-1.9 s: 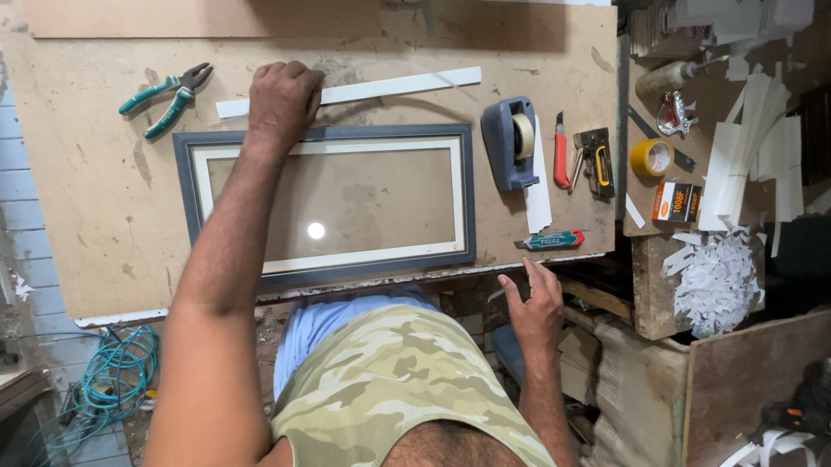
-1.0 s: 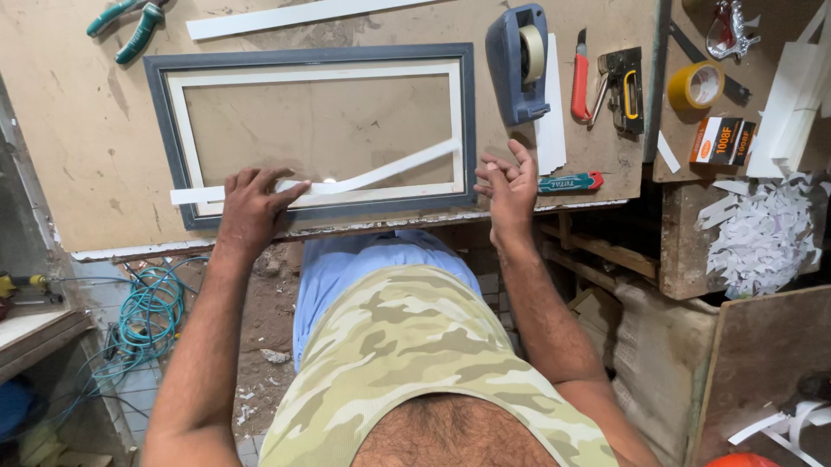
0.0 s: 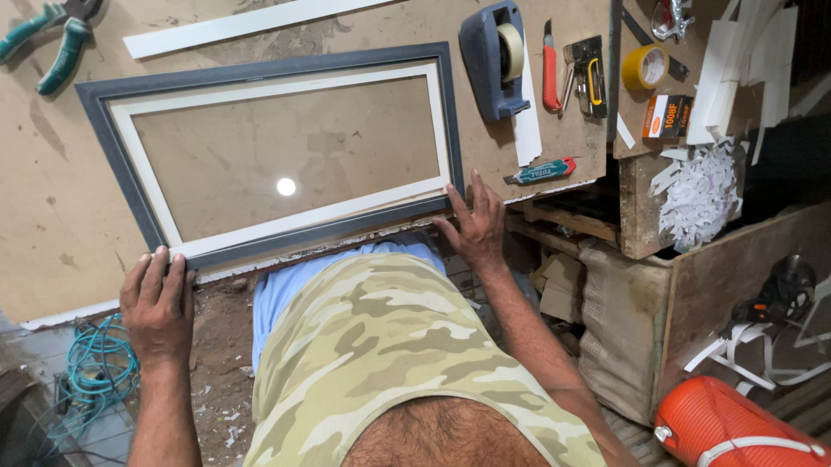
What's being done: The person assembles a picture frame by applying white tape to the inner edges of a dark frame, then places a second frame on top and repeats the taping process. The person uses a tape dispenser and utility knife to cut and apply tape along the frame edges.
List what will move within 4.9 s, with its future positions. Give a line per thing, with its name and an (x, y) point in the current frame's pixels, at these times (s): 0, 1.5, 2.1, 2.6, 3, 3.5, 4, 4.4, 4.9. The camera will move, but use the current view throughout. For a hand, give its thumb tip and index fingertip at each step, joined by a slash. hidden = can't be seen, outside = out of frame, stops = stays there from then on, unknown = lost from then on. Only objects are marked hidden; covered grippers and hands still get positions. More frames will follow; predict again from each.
long white strip: hidden hidden (298, 11) (364, 139) (327, 130) (296, 91) (281, 85) stops
left hand: (189, 273)/(178, 261) (241, 142)/(206, 105) (282, 29)/(274, 4) (326, 155)/(327, 149) (228, 164)/(220, 147) (156, 138)/(125, 132) (148, 145)/(117, 126) (135, 160)/(85, 133) (143, 222)/(102, 208)
right hand: (433, 222)/(450, 188) (461, 212)/(493, 182) (499, 237)/(527, 220) (413, 145)/(395, 123) (447, 105)/(453, 107) (420, 93)/(445, 75) (403, 108)/(430, 75) (431, 120)/(460, 95) (511, 133)/(529, 131)

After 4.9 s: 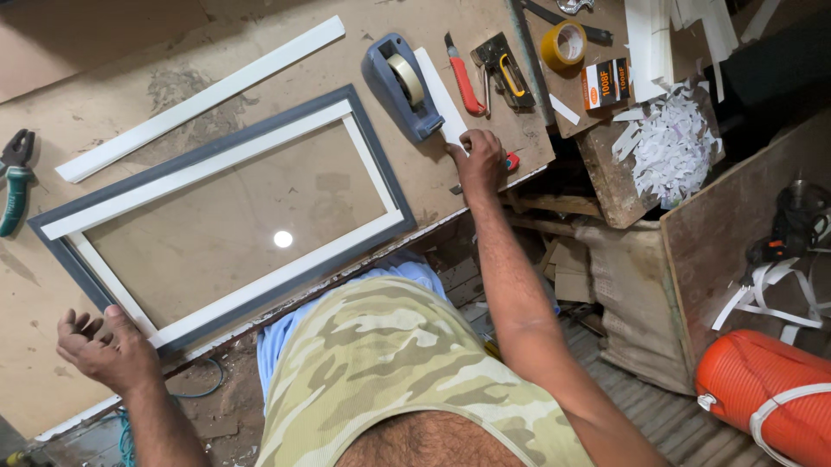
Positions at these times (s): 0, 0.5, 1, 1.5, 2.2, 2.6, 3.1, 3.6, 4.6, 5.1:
short white strip: hidden (445, 107) (383, 143) (379, 160) (372, 163) stops
left hand: (116, 318)/(75, 314) (194, 247)/(171, 243) (344, 145)/(338, 129) (365, 156)/(350, 128) (374, 168)/(356, 134) (372, 170)/(357, 137) (373, 214)/(359, 135) (370, 226)/(356, 134) stops
right hand: (447, 147)/(464, 141) (465, 136)/(471, 139) (407, 178)/(416, 179) (381, 215)/(395, 178) (444, 120)/(449, 117) (436, 107)/(436, 116) (444, 130)/(442, 133) (443, 139)/(445, 142) (390, 220)/(403, 206) (389, 225)/(399, 208)

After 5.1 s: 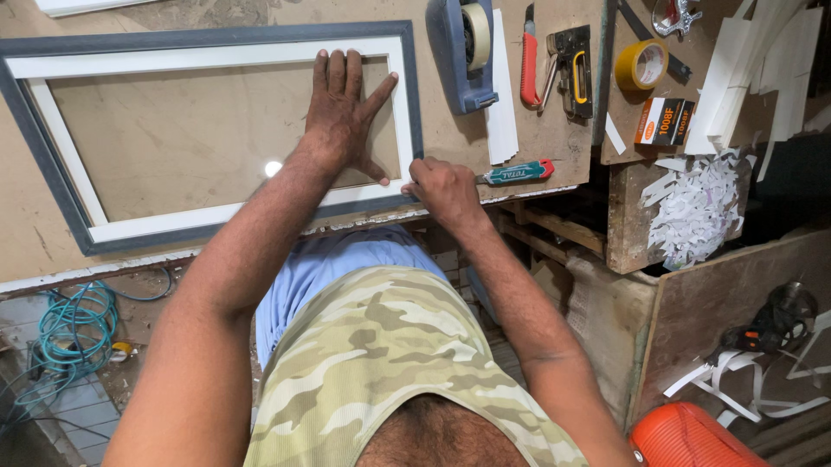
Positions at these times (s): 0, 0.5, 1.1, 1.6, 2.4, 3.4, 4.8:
left hand: (378, 189)/(392, 80) (388, 187)/(393, 81) (399, 162)/(394, 78) (394, 143)/(383, 80) (380, 125)/(370, 90) (385, 129)/(373, 100) (380, 127)/(374, 92)
right hand: (402, 193)/(419, 177) (486, 125)/(511, 120) (498, 84)/(489, 91) (475, 107)/(479, 106) (467, 75)/(461, 76) (371, 55)/(351, 31) (347, 109)/(385, 42)

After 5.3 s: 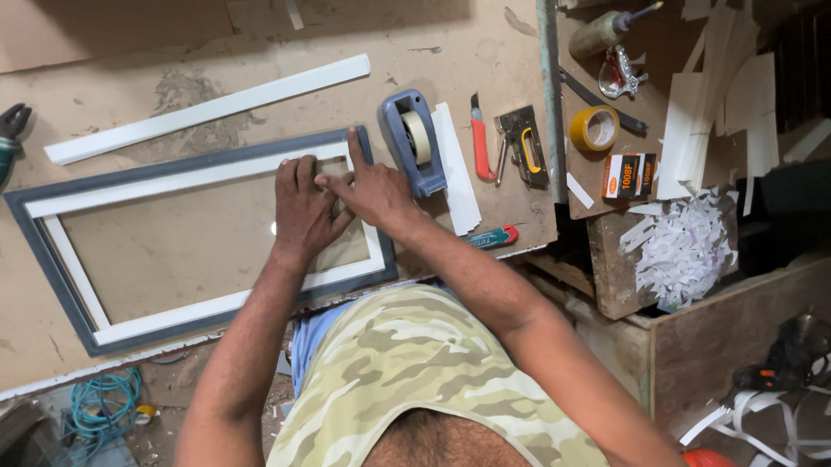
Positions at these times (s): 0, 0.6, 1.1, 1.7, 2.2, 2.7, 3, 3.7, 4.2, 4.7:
short white strip: hidden (457, 161) (478, 161) (333, 242) (206, 328) (62, 293) (52, 279) (54, 276) (48, 280) (43, 284)
left hand: (357, 205)/(348, 171) (363, 201)/(345, 159) (366, 194)/(347, 162) (338, 252)/(328, 235) (210, 339)/(194, 320) (64, 303)/(28, 292) (63, 282)/(41, 274) (86, 317)/(73, 282) (85, 322)/(72, 290) (92, 322)/(77, 291)
right hand: (319, 180)/(353, 125) (451, 213)/(470, 205) (476, 208)/(481, 209) (427, 169)/(434, 162) (416, 176)/(417, 180) (416, 181)/(420, 176) (380, 270)/(387, 273) (231, 371)/(248, 368) (160, 379)/(174, 371) (121, 369)/(124, 356)

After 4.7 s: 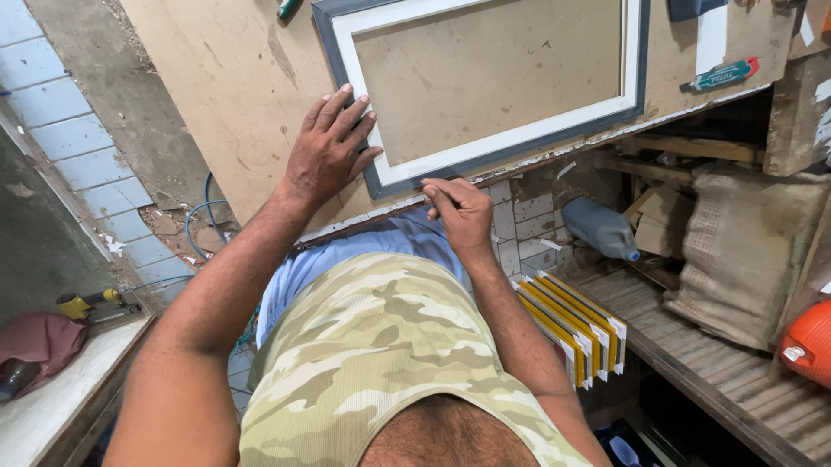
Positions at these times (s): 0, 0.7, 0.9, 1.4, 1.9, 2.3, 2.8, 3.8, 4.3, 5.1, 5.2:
left hand: (378, 153)/(371, 117) (382, 167)/(367, 115) (383, 166)/(368, 116) (385, 161)/(370, 110) (378, 164)/(351, 106) (388, 191)/(337, 157) (388, 198)/(327, 185) (580, 100)/(558, 79) (434, 80)/(432, 81) (403, 91)/(369, 69) (407, 92)/(369, 71)
right hand: (429, 190)/(427, 178) (390, 174)/(409, 164) (386, 172)/(406, 166) (388, 187)/(408, 168) (533, 93)/(562, 81) outside outside (572, 113)/(569, 85) (459, 113)/(428, 7) (355, 50)/(356, 44) (351, 54)/(350, 43)

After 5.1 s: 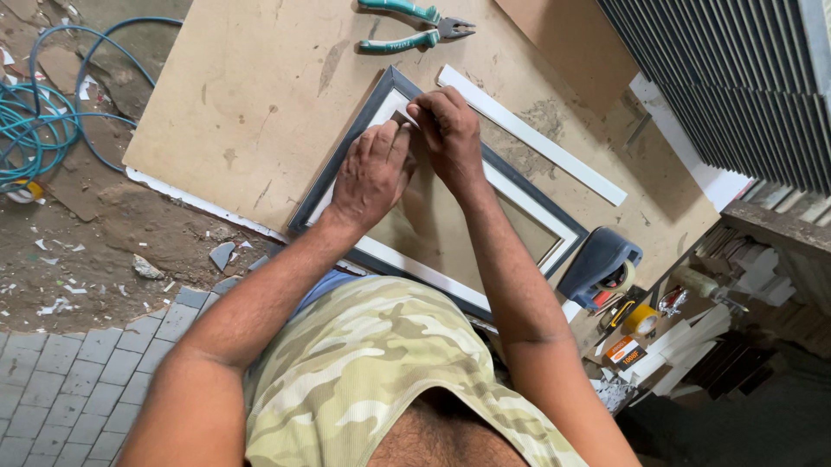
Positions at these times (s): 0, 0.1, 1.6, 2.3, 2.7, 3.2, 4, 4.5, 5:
dark gray picture frame with glass: hidden hidden hidden hidden outside outside (518, 241) (487, 212) (470, 195)
left hand: (408, 162)/(406, 126) (410, 164)/(404, 126) (411, 166)/(400, 115) (432, 164)/(436, 105) (390, 238)/(377, 193) (348, 229)/(338, 204) (390, 151)/(393, 108) (357, 184)/(347, 145) (311, 190)/(309, 165)
right hand: (412, 108)/(417, 105) (407, 105)/(414, 100) (391, 134)/(407, 88) (627, 122)/(671, 110) outside (651, 166)/(652, 175) (575, 336)/(593, 331) (566, 284)/(582, 281) (505, 310)/(525, 306)

